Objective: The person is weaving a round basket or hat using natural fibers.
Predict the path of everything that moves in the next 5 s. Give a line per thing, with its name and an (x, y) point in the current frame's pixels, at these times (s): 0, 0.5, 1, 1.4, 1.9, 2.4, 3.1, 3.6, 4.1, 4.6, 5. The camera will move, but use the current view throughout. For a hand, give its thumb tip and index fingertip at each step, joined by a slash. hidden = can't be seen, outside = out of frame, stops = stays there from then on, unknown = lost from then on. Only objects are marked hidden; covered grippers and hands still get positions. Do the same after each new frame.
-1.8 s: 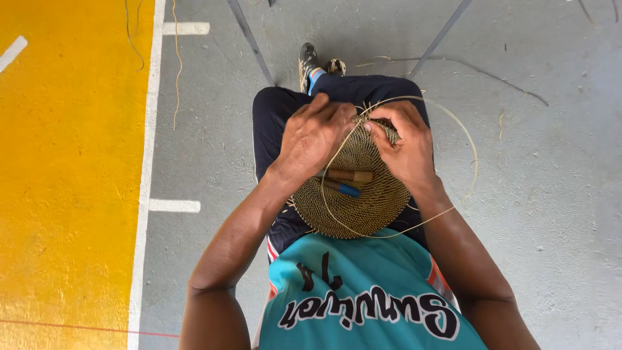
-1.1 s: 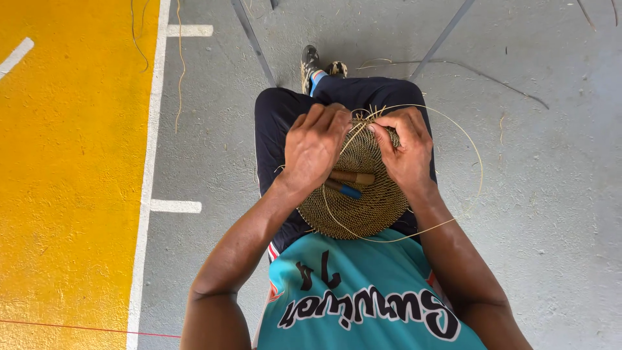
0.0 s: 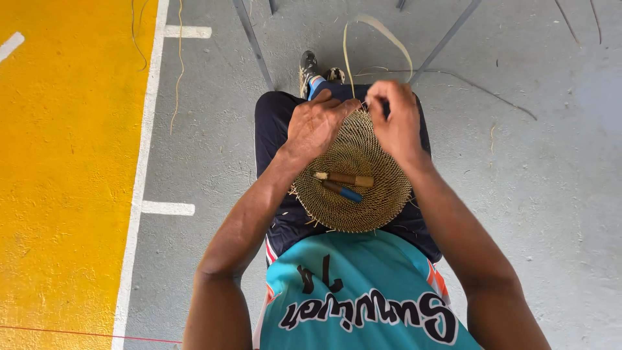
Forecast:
round woven basket: (353, 170) (352, 173) (354, 178) (357, 183) (358, 184) (357, 185) (356, 186) (355, 184) (350, 178) (353, 183) (354, 182)
long pale fiber strand: (369, 21) (361, 34) (339, 115) (386, 149) (389, 158) (384, 157) (375, 129) (360, 122) (378, 89) (372, 77) (363, 96)
left hand: (342, 114)/(356, 100) (344, 112)/(351, 101) (344, 127)/(353, 119) (357, 128)/(352, 119) (353, 128)/(356, 119) (354, 128)/(354, 120) (354, 127)/(351, 120) (352, 127)/(351, 118) (340, 119)/(342, 113) (339, 119)/(341, 109) (346, 122)/(339, 121)
right hand: (366, 104)/(368, 100) (349, 121)/(353, 117) (348, 76)/(341, 64) (370, 103)/(372, 100) (368, 111)/(372, 105) (363, 119)/(366, 114) (363, 115)/(363, 115) (361, 118)/(361, 116) (352, 126)/(355, 116) (348, 135)/(349, 126) (350, 151)/(349, 136)

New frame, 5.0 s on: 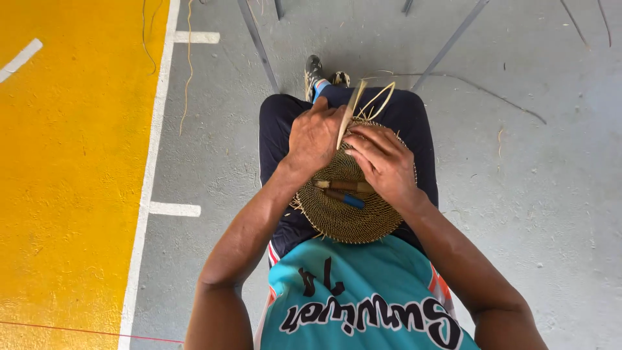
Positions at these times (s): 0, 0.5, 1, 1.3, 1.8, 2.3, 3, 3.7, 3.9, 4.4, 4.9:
long pale fiber strand: (362, 95) (365, 99) (364, 98) (371, 87) (371, 98) (342, 150) (346, 161) (385, 137) (424, 59) (422, 49) (364, 42)
left hand: (346, 122)/(339, 121) (344, 121)/(341, 121) (340, 121)/(339, 117) (341, 122)/(343, 114) (342, 121)/(339, 118) (344, 117)/(339, 118) (350, 124)/(343, 123) (346, 123)/(347, 118) (345, 123)/(345, 116) (344, 122)/(346, 116) (341, 126)/(355, 111)
right hand: (350, 151)/(348, 136) (383, 158)/(382, 138) (353, 131)/(356, 125) (364, 101)/(362, 94) (361, 132)/(365, 126) (340, 191)/(341, 188) (334, 200)/(338, 196) (342, 196)/(341, 172) (345, 161)/(353, 135) (368, 132)/(363, 125) (362, 81)/(360, 69)

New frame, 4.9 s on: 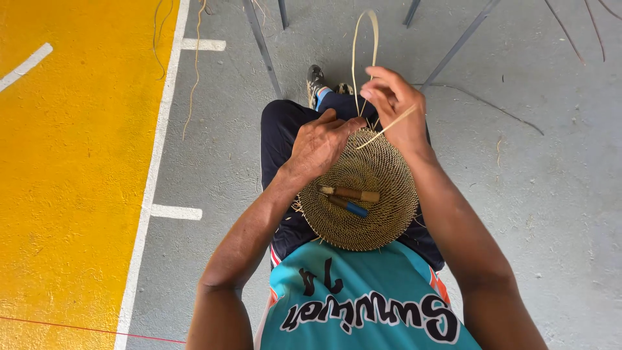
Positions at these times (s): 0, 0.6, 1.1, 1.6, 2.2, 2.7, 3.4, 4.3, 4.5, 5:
long pale fiber strand: (372, 53) (348, 99) (339, 149) (399, 186) (400, 197) (399, 200) (399, 164) (370, 103) (371, 110) (416, 155)
left hand: (347, 133)/(361, 120) (351, 130)/(360, 120) (354, 135)/(364, 127) (358, 136)/(365, 121) stops
right hand: (369, 90)/(368, 79) (331, 215)/(321, 207) (341, 92)/(338, 77) (382, 109)/(388, 105) (373, 124)/(379, 116) (374, 124)/(380, 116) (381, 123)/(391, 97) (371, 123)/(374, 120) (365, 145)/(368, 139) (344, 183)/(340, 170)

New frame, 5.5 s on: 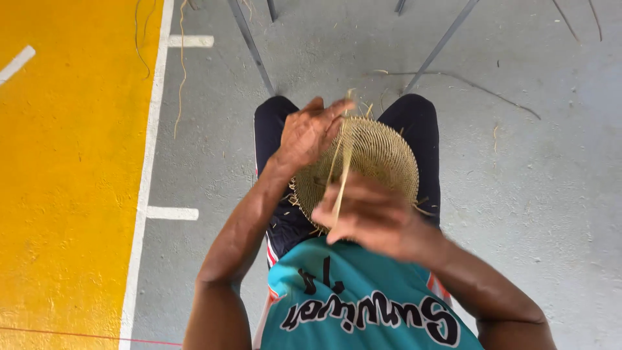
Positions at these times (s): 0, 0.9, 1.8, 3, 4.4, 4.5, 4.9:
long pale fiber strand: (343, 175) (477, 190) (448, 196) (485, 159) (466, 204) (454, 212) (488, 182)
left hand: (342, 121)/(350, 104) (347, 132)/(339, 121) (349, 142)/(342, 140) (324, 130)/(317, 126) (327, 121)/(325, 117) (326, 121)/(324, 119) (307, 124)/(304, 125)
right hand: (333, 225)/(326, 208) (374, 130)/(381, 126) (368, 128)/(383, 127) (360, 135)/(358, 125) (335, 142)/(331, 129) (336, 139)/(331, 130) (388, 139)/(387, 130)

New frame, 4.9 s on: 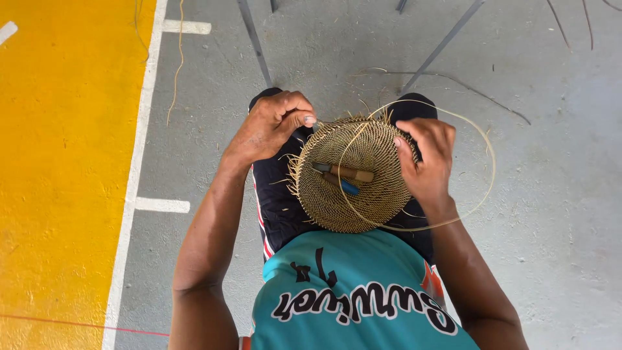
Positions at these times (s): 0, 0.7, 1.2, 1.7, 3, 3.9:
long pale fiber strand: (488, 190) (487, 200) (485, 203) (485, 189) (428, 23) (363, 112)
left hand: (316, 119)/(313, 120) (361, 135)/(346, 126) (357, 134)/(352, 128) (356, 130)/(355, 123) (353, 133)/(368, 120) (347, 131)/(352, 124)
right hand: (393, 141)/(394, 132) (379, 136)/(392, 137) (379, 136)/(391, 138) (383, 137)/(388, 129) (369, 114)/(371, 108) (354, 111)/(352, 109)

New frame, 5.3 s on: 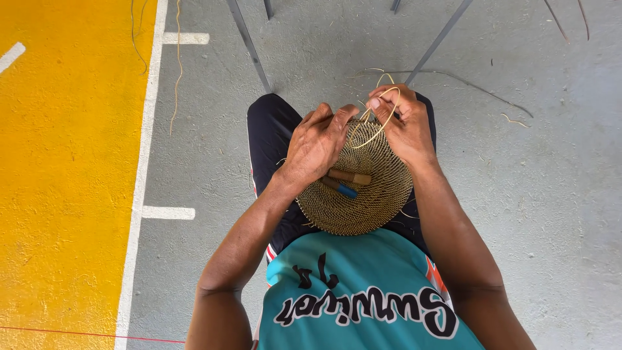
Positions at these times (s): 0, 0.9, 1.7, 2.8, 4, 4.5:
long pale fiber strand: (391, 112) (381, 111) (370, 110) (379, 81) (339, 96) (334, 165)
right hand: (370, 103)/(369, 107) (359, 113)/(363, 113) (357, 117)/(355, 116) (366, 101)/(367, 98) (346, 167)/(342, 162) (329, 201)/(326, 195)

